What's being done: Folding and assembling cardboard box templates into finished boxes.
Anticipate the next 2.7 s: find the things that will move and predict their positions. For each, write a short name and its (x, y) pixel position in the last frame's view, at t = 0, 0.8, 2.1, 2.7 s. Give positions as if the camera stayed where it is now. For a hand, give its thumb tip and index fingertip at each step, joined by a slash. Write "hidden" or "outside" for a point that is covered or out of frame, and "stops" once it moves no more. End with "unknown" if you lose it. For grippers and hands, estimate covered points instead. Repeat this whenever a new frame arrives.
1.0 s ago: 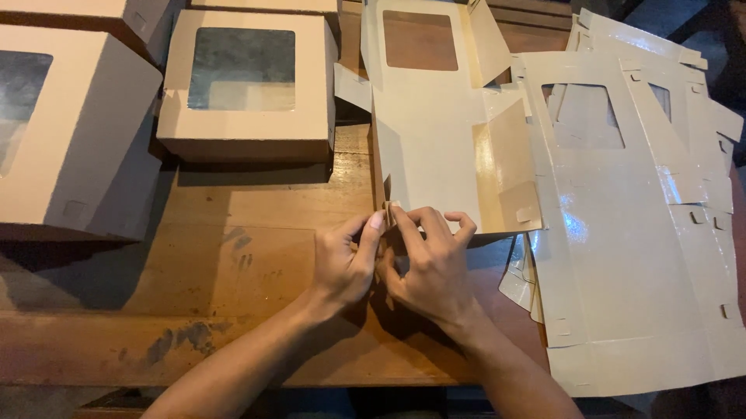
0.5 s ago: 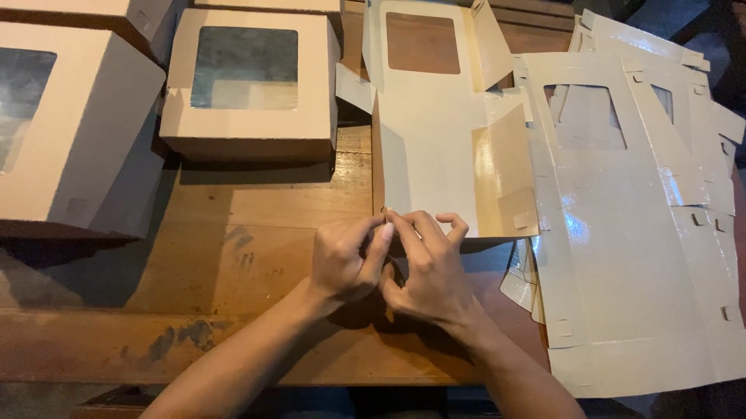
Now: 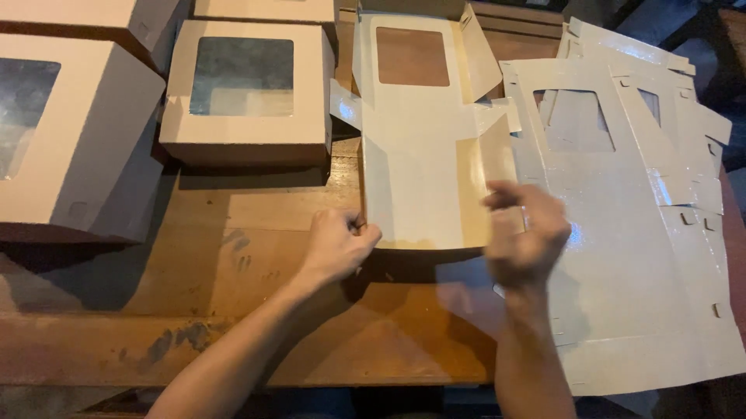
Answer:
partly folded cardboard box template with window: (420, 137) (429, 197) stops
left hand: (375, 228)/(361, 244) (364, 271)/(328, 289) (360, 202)/(357, 127) (361, 207)/(363, 125)
right hand: (499, 217)/(485, 190) (498, 184)/(541, 169) (503, 212)/(517, 143) (486, 212)/(512, 139)

